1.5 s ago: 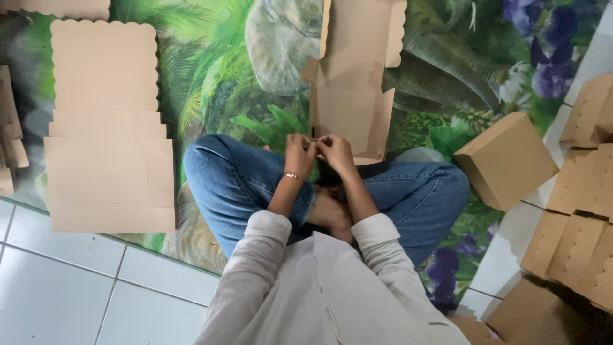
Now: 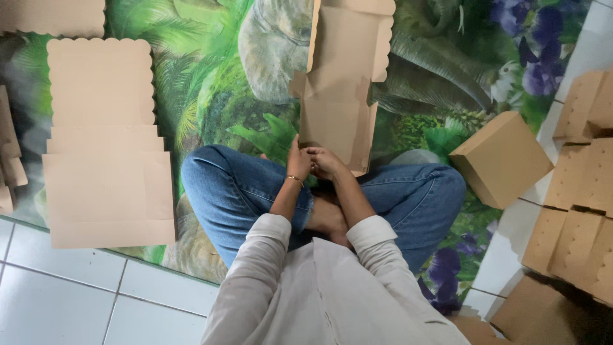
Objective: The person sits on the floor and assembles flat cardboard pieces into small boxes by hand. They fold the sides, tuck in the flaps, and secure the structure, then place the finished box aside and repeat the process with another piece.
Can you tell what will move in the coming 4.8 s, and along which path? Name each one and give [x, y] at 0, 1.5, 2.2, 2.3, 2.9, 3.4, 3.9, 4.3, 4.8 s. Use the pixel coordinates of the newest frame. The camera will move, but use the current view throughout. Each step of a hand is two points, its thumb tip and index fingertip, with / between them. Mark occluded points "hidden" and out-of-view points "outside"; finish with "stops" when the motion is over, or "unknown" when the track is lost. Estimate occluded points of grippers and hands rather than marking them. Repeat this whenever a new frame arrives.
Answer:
scalloped cardboard box with open lid: [341, 94] [336, 132] [340, 110] [338, 105] [331, 103] [329, 99] stops
left hand: [306, 150]/[299, 143] [303, 121]/[299, 121] [308, 99]/[301, 102] [304, 99]/[303, 108] [303, 88]/[298, 96] [364, 116]/[355, 112] [355, 116]/[353, 117] stops
right hand: [303, 157]/[298, 151] [367, 121]/[372, 129] [363, 95]/[364, 98] [363, 92]/[366, 97] [361, 88]/[361, 100] [360, 96]/[357, 113] [358, 121]/[363, 130] [358, 126]/[360, 121] [359, 118]/[360, 121]

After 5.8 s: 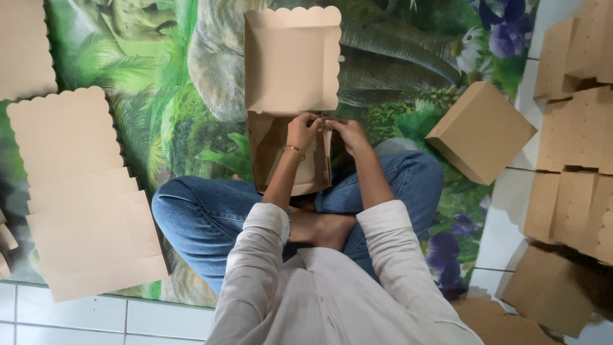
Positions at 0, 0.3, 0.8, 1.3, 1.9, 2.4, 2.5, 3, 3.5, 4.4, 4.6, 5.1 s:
left hand: [321, 120]/[319, 119] [322, 118]/[319, 117] [324, 122]/[320, 121] [325, 118]/[323, 126] [322, 118]/[324, 121] [249, 134]/[228, 126] [256, 130]/[246, 127] [252, 132]/[253, 132] [255, 129]/[254, 131] [251, 127]/[246, 127] [251, 130]/[236, 119] [245, 123]/[250, 126]
right hand: [320, 120]/[324, 120] [321, 117]/[325, 118] [327, 120]/[328, 121] [323, 121]/[325, 121] [320, 121]/[329, 121] [320, 120]/[326, 117] [302, 121]/[310, 114] [254, 126]/[260, 128] [251, 126]/[257, 131] [251, 131]/[251, 131] [255, 133]/[255, 132] [253, 151]/[254, 148]

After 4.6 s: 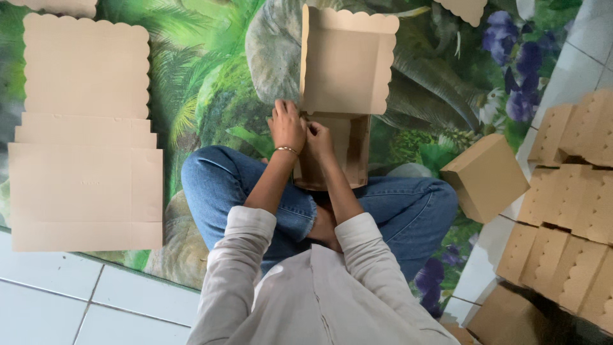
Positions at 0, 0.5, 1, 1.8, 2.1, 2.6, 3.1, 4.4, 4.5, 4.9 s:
left hand: [301, 121]/[291, 107] [295, 113]/[297, 117] [295, 114]/[295, 118] [288, 117]/[293, 120] [290, 122]/[292, 125] [298, 123]/[291, 123] [291, 126]/[286, 122] [298, 124]/[288, 131] [301, 125]/[296, 129] [300, 122]/[295, 127]
right hand: [302, 125]/[300, 124] [299, 142]/[299, 139] [299, 145]/[299, 141] [300, 145]/[299, 141] [302, 145]/[299, 140] [314, 125]/[311, 126] [298, 114]/[300, 119] [301, 123]/[301, 124] stops

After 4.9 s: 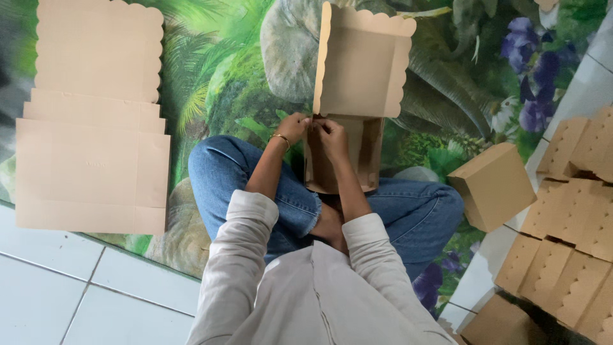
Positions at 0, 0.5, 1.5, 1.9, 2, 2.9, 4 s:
scalloped cardboard box with open lid: [352, 111] [354, 109] [344, 106] [348, 107] [347, 108] [351, 117] [355, 147]
left hand: [313, 120]/[308, 124] [311, 123]/[303, 123] [307, 124]/[302, 122] [310, 116]/[310, 107] [307, 119]/[305, 105] [304, 100]/[307, 93] [321, 115]/[335, 105]
right hand: [315, 124]/[313, 122] [312, 122]/[315, 120] [305, 119]/[306, 126] [309, 122]/[306, 122] [308, 122]/[307, 122] [393, 117]/[400, 99] [398, 133]/[393, 124]

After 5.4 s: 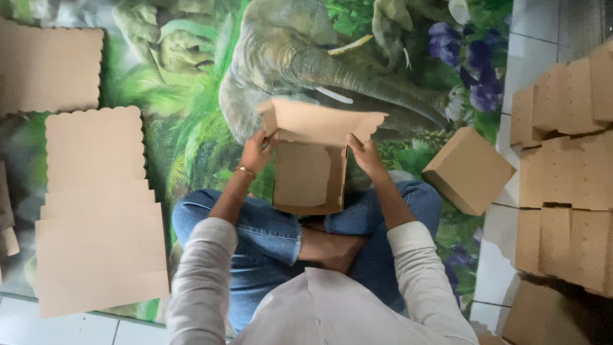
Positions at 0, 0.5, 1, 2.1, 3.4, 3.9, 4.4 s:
scalloped cardboard box with open lid: [313, 151] [323, 135] [340, 183] [348, 230] [337, 217] [338, 214] [336, 221]
left hand: [277, 139]/[273, 137] [293, 116]/[283, 83] [347, 157]/[325, 136] [339, 204]/[336, 208] [353, 196]/[345, 199] [352, 197]/[348, 192] [343, 199]/[343, 197]
right hand: [350, 142]/[350, 140] [356, 113]/[376, 93] [382, 158]/[379, 152] [364, 211]/[369, 207] [355, 192]/[355, 190] [358, 190]/[358, 188] [351, 202]/[359, 197]

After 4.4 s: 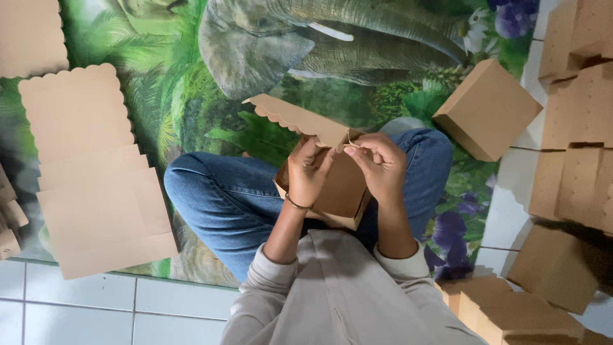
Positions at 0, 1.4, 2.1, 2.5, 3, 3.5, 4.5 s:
scalloped cardboard box with open lid: [330, 172] [306, 157] [302, 149] [314, 154] [313, 172] [306, 173] [315, 160]
left hand: [337, 147]/[337, 145] [343, 148]/[347, 143] [351, 126]/[357, 115] [272, 114]/[217, 88] [290, 136]/[294, 111] [279, 128]/[290, 121] [261, 132]/[261, 132]
right hand: [346, 150]/[356, 144] [356, 146]/[362, 146] [367, 105]/[372, 94] [392, 82]/[391, 78] [295, 142]/[300, 139] [305, 141]/[313, 140] [273, 139]/[280, 142]

